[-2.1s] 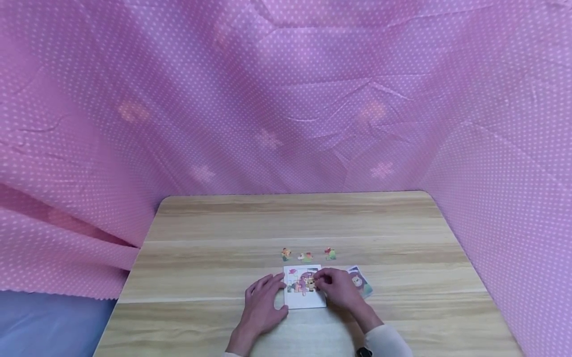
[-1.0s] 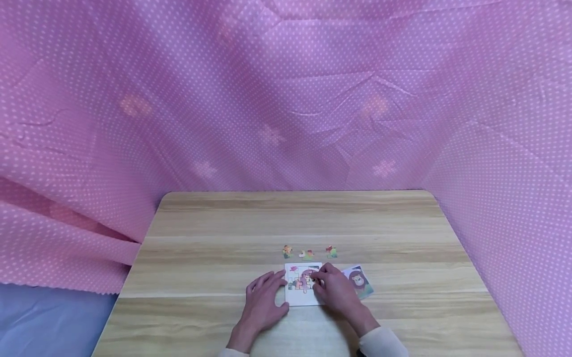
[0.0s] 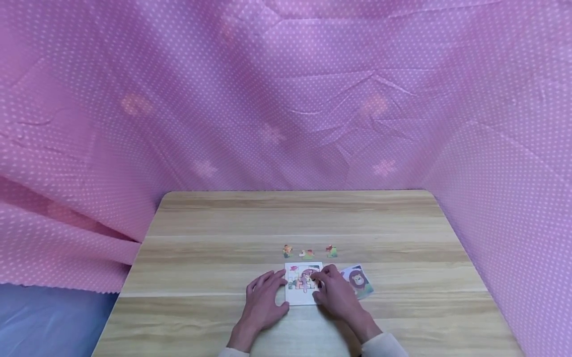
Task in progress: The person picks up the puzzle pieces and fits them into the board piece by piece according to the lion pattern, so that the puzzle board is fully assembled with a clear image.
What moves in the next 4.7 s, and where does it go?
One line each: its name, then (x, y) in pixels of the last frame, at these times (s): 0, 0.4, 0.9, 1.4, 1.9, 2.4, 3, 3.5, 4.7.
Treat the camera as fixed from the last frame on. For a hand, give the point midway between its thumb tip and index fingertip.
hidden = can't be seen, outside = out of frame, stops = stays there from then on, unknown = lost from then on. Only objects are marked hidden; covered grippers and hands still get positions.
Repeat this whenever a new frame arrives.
left hand: (284, 293) (284, 290) (283, 288) (283, 287) (284, 290) (277, 260) (279, 246) (284, 245) (285, 253)

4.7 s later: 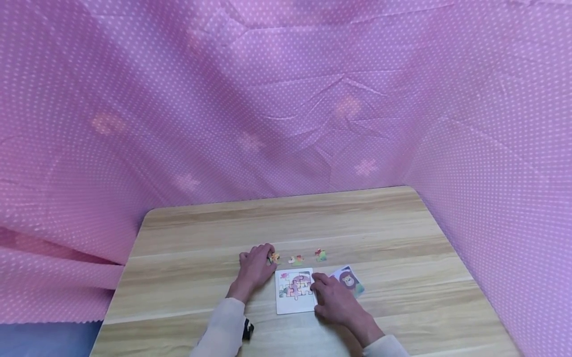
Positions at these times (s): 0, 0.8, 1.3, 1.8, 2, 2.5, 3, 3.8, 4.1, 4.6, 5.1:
orange and green puzzle piece: (274, 258) (273, 265) (278, 286) (280, 290) (280, 288) (277, 285) (278, 288) (291, 300) stops
left hand: (271, 258) (269, 260) (272, 280) (275, 284) (276, 283) (273, 281) (276, 285) (285, 297) (286, 298) (285, 296) (283, 289)

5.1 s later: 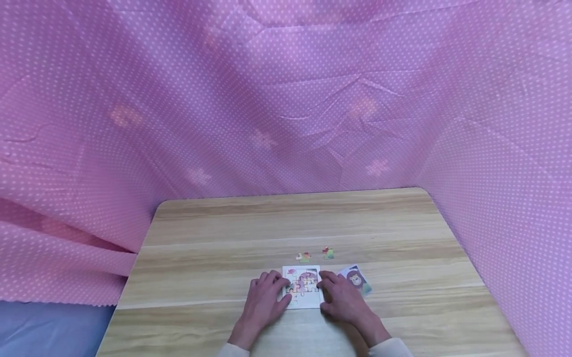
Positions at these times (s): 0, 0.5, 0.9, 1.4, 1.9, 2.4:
left hand: (287, 288) (287, 273) (289, 266) (297, 262) (300, 259) (293, 246)

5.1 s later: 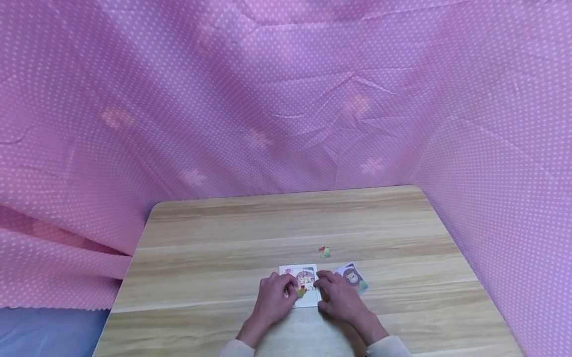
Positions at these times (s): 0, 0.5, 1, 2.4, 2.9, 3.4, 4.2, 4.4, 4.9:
left hand: (292, 288) (292, 284) (292, 284) (291, 288) (285, 293) (284, 295) (283, 292) (283, 290) (279, 286)
right hand: (312, 293) (308, 285) (308, 284) (314, 291) (314, 292) (313, 293) (318, 266) (319, 260) (316, 251)

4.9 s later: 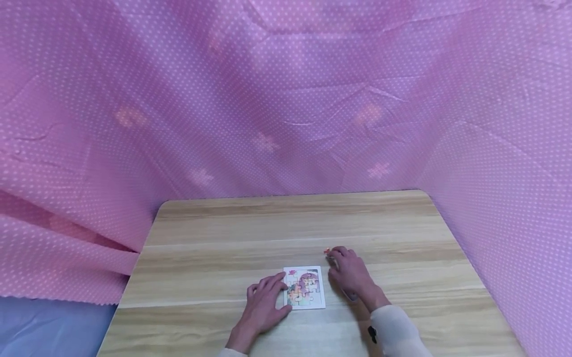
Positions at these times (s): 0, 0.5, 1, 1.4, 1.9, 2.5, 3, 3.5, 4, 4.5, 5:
red and green puzzle piece: (329, 253) (330, 254) (332, 258) (337, 263) (336, 269) (334, 271) (332, 281) (327, 293) (317, 293) (315, 296) (326, 305)
left hand: (286, 297) (286, 298) (288, 302) (295, 309) (296, 315) (296, 315) (296, 313) (294, 307) (285, 297) (286, 297) (297, 307)
right hand: (325, 262) (323, 256) (326, 258) (331, 266) (332, 269) (330, 268) (327, 278) (323, 287) (311, 287) (310, 288) (321, 300)

